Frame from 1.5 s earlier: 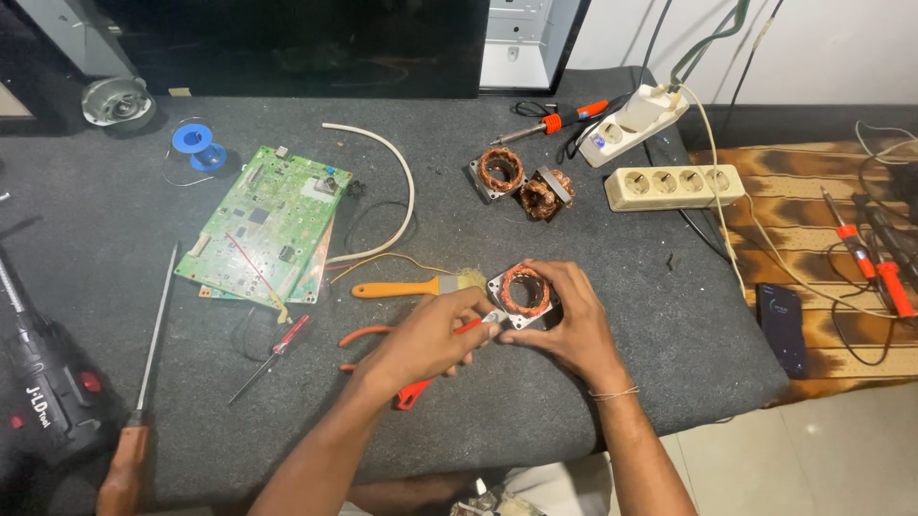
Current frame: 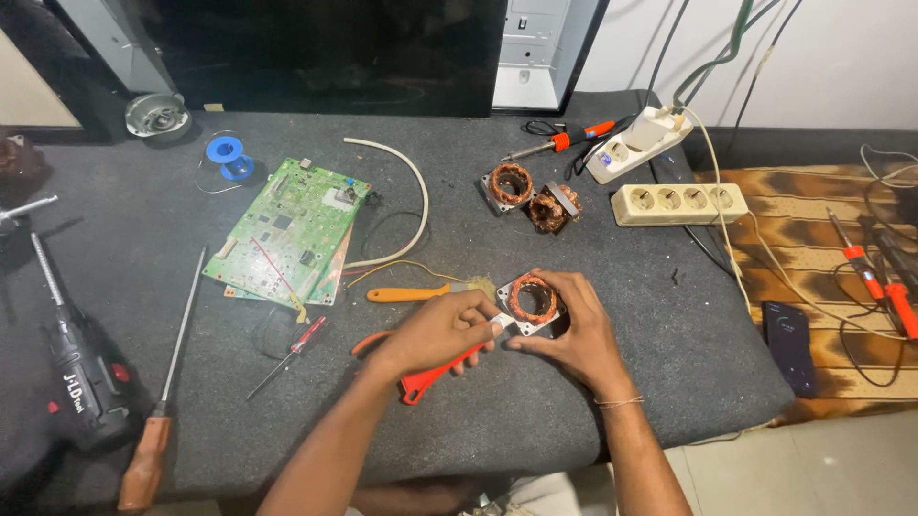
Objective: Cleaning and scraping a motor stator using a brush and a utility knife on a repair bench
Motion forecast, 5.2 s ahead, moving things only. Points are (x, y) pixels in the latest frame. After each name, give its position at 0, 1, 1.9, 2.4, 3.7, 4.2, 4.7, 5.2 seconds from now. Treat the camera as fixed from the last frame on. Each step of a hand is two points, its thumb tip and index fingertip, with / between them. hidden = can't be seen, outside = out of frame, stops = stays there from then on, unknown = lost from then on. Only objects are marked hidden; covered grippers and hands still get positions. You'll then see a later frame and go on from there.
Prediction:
red utility knife: (453, 360) (454, 354) (461, 359) (465, 365) (439, 329) stops
left hand: (494, 333)/(499, 322) (493, 325)/(494, 316) (495, 326)/(496, 321) (500, 338)/(502, 331) (506, 315)/(486, 321) stops
right hand: (506, 347)/(532, 269) (514, 346)/(534, 269) (521, 344)/(549, 281) (523, 347)/(547, 281) stops

